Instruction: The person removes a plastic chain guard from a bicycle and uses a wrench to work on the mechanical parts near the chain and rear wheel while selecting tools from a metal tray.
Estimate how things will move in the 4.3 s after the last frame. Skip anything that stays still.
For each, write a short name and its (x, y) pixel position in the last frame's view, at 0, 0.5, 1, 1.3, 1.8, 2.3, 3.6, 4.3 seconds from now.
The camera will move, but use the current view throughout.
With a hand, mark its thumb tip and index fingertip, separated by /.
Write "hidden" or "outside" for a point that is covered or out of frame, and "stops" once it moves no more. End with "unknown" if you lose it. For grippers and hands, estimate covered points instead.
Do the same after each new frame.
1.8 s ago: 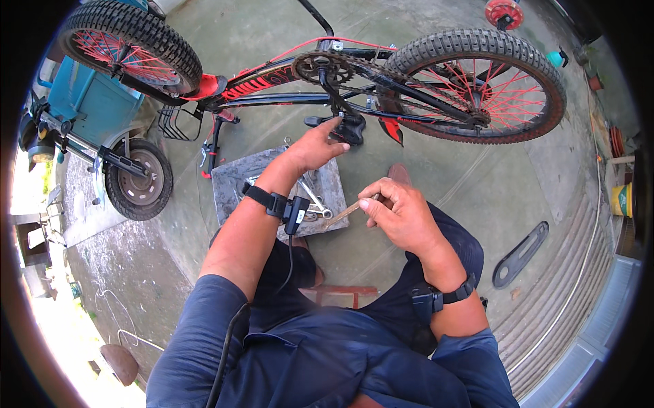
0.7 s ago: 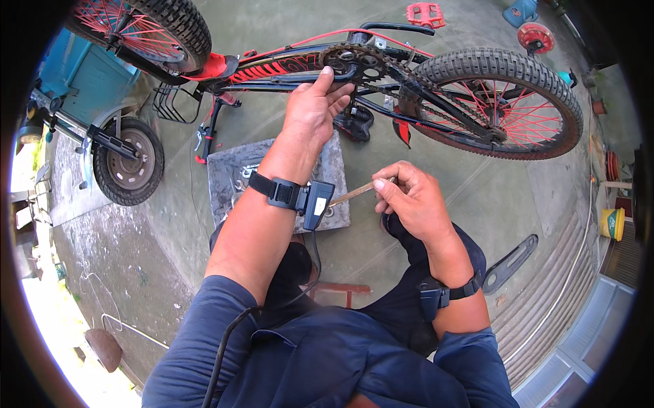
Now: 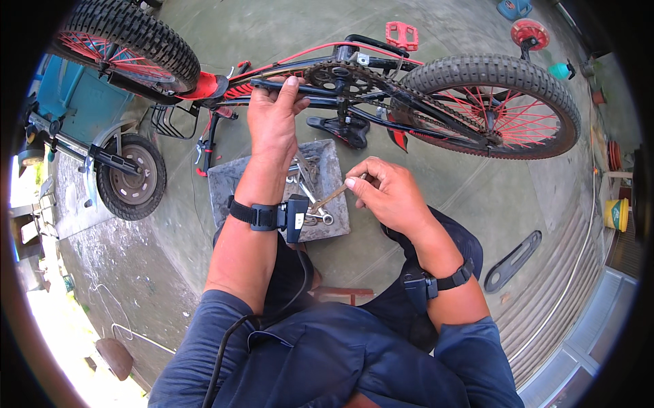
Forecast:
black and red child's bicycle: (329, 87) (336, 86) (342, 88) (344, 86) (348, 84) (349, 85) (319, 78) (326, 81)
rusty open-ended wrench: (335, 194) (335, 184) (338, 181) (340, 172) (394, 138) (385, 158) (395, 147) (424, 169)
left hand: (291, 78)/(291, 75) (311, 63)/(304, 53) (332, 70)/(325, 58) (339, 71)/(331, 58) (343, 71)/(331, 58) (339, 83)/(341, 64) (301, 88)/(286, 70) (301, 87)/(287, 69)
right hand: (350, 182)/(352, 184) (347, 173)/(350, 174) (347, 167)/(350, 167) (350, 161)/(354, 161) (394, 147)/(402, 134) (389, 99)/(386, 87) (367, 64)/(369, 62) (419, 91)/(413, 86)

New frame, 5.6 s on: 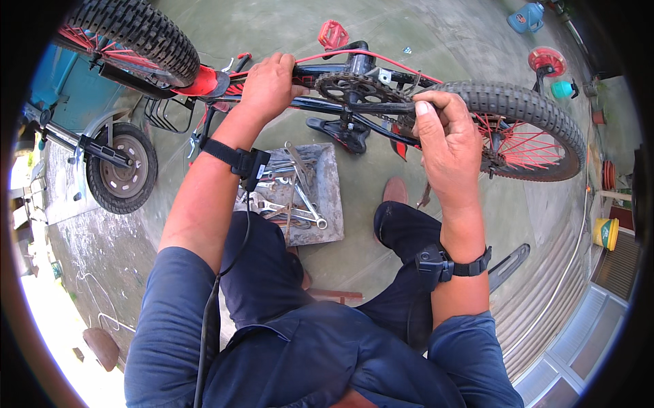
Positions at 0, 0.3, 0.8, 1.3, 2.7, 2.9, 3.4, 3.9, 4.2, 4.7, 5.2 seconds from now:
black and red child's bicycle: (335, 92) (338, 90) (335, 92) (347, 94) (359, 93) (344, 90) (359, 94) (347, 98) (348, 111) stops
rusty open-ended wrench: (427, 192) (436, 196) (430, 188) (438, 202) (432, 214) (432, 214) (434, 216) (397, 250) (374, 269) (337, 296) (336, 262)
left hand: (302, 89)/(289, 66) (302, 88)/(291, 65) (300, 90)/(288, 67) (301, 89)/(289, 70) (292, 86)/(280, 67) (292, 86)/(281, 67) (289, 86)/(282, 64) (278, 98)/(271, 60) (275, 169)/(269, 136) (344, 309)/(348, 301) (326, 273)/(322, 274)
right hand: (425, 111)/(422, 109) (430, 114)/(429, 112) (425, 108)/(426, 112) (430, 124)/(430, 129) (424, 126)/(422, 127) unknown

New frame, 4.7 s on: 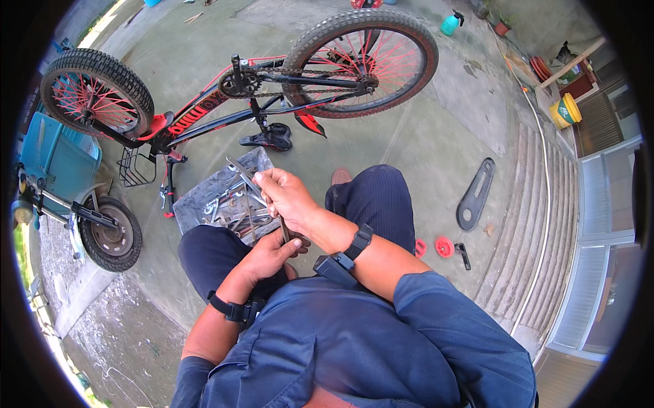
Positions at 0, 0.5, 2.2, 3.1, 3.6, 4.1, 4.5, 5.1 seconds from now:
rusty open-ended wrench: (283, 224) (287, 219) (288, 216) (276, 211) stops
left hand: (299, 241)/(304, 239) (283, 232)/(282, 237) (282, 230)/(282, 234) (275, 223)/(276, 227) stops
right hand: (258, 175)/(255, 184) (286, 203)/(289, 203) (292, 194)/(296, 186) outside outside outside outside (335, 390)/(324, 391)

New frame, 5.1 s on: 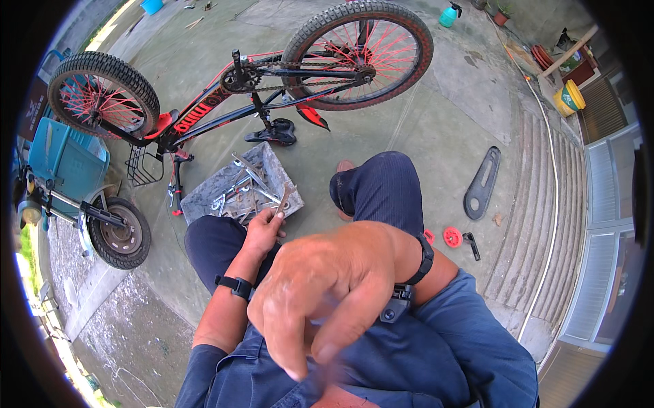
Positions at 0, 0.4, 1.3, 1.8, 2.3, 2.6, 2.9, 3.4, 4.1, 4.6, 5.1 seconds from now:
rusty open-ended wrench: (282, 202) (284, 200) (284, 202) (284, 202) (283, 203) (283, 203) (283, 202) (285, 202) (287, 202) (293, 196) (306, 190)
left hand: (281, 215)/(282, 217) (282, 214)/(284, 218) (282, 215)/(284, 220) (283, 215)/(284, 220) (283, 216)/(284, 219) (283, 216)/(284, 219) (284, 215)/(284, 219) (287, 215)/(287, 218) (289, 214)/(287, 216) (294, 211)/(294, 211) (305, 206)/(309, 207)
right hand: (320, 362)/(310, 364) (304, 185)/(300, 184) (312, 168)/(312, 172) (313, 168)/(312, 172) (312, 168)/(312, 172) (313, 169)/(313, 173) (313, 169)/(314, 174) (316, 169)/(316, 173) (317, 167)/(317, 171) (324, 167)/(323, 171) (320, 173)/(315, 170)

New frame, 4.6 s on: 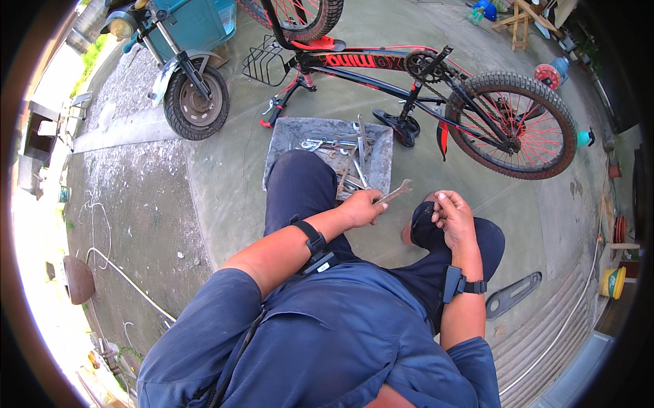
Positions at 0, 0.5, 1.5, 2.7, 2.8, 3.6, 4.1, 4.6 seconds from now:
rusty open-ended wrench: (392, 194) (411, 200) (401, 193) hidden hidden hidden hidden hidden
left hand: (385, 207)/(383, 206) (402, 212)/(401, 214) (393, 233)/(389, 224) (353, 49)/(375, 53) (345, 24)/(373, 26) (335, 19)/(363, 21) (348, 166)/(349, 162) (351, 169)/(351, 164)
right hand: (441, 194)/(436, 195) (434, 196)/(429, 189) (402, 186)/(399, 186) (353, 201)/(341, 194) (334, 212)/(323, 207) (323, 208)/(313, 197) (444, 170)/(436, 169) (411, 163)/(405, 168)

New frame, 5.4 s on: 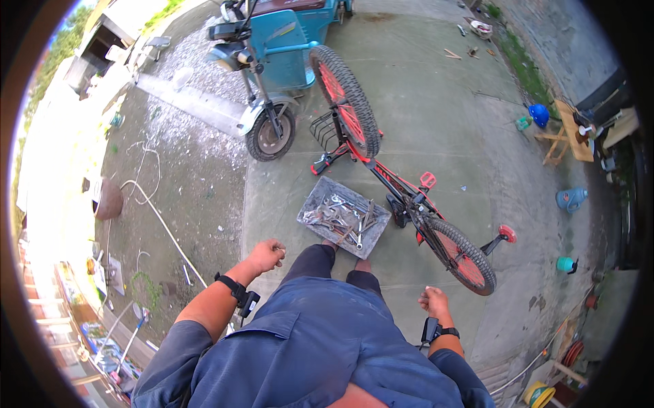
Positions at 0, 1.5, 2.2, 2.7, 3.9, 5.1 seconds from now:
left hand: (283, 254)/(283, 252) (227, 253)/(230, 252) (176, 228)/(180, 230) (155, 169)/(158, 172) (170, 81)/(172, 82) (184, 48)/(186, 51)
right hand: (427, 287)/(425, 288) (364, 216)/(366, 219) (247, 150)/(253, 154) (220, 108)/(224, 112) (197, 73)/(201, 77) (172, 74)/(173, 76)

